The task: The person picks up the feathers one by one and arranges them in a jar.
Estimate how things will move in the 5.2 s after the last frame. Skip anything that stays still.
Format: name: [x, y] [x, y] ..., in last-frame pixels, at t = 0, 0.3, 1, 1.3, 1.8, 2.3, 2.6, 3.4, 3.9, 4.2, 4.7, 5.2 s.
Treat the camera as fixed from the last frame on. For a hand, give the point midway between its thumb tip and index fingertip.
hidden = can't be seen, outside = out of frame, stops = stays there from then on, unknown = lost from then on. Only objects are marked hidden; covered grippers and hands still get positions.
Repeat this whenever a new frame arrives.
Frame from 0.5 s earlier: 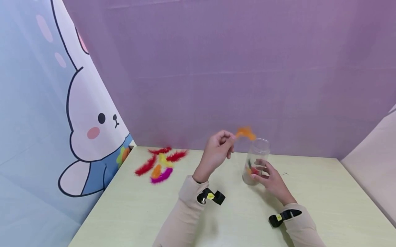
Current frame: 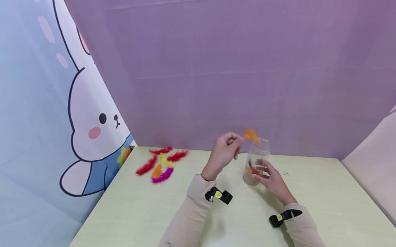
orange feather: [251, 136] [254, 141] [261, 154] [255, 164] stops
left hand: [243, 140] [247, 143] [256, 146] [255, 147] [246, 154] [231, 163] [219, 169] [170, 168] [150, 179] [147, 185] stops

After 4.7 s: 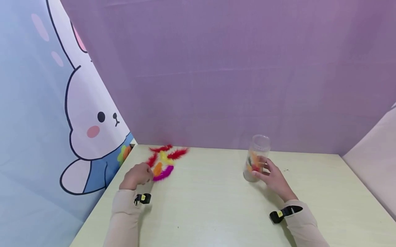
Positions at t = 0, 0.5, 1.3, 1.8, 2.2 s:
purple feather: [164, 174] [166, 174] [166, 172] [176, 168] [188, 164]
left hand: [149, 180] [151, 181] [155, 172] [165, 164] [175, 162]

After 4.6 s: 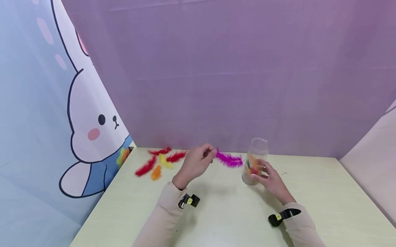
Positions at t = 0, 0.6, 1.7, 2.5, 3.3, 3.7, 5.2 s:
purple feather: [230, 160] [238, 148] [250, 141] [255, 145] [255, 164] stops
left hand: [214, 155] [222, 142] [238, 135] [249, 140] [246, 144] [237, 152] [174, 166]

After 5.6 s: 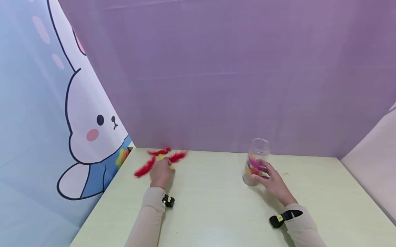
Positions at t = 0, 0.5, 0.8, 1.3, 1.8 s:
yellow feather: [161, 158] [159, 159] [163, 163] [165, 166] [174, 158]
left hand: [170, 168] [167, 168] [165, 163] [165, 156] [170, 150]

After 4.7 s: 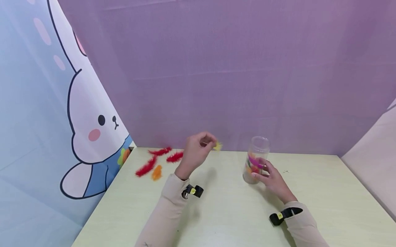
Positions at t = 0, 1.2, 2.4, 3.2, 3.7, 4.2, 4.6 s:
yellow feather: [217, 146] [238, 137] [256, 143] [251, 155] stops
left hand: [215, 143] [233, 136] [250, 140] [253, 139] [246, 140] [225, 149] [202, 152]

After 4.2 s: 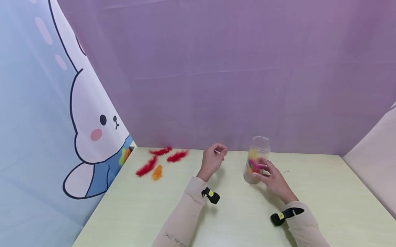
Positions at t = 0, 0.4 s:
left hand: [226, 149] [202, 152]

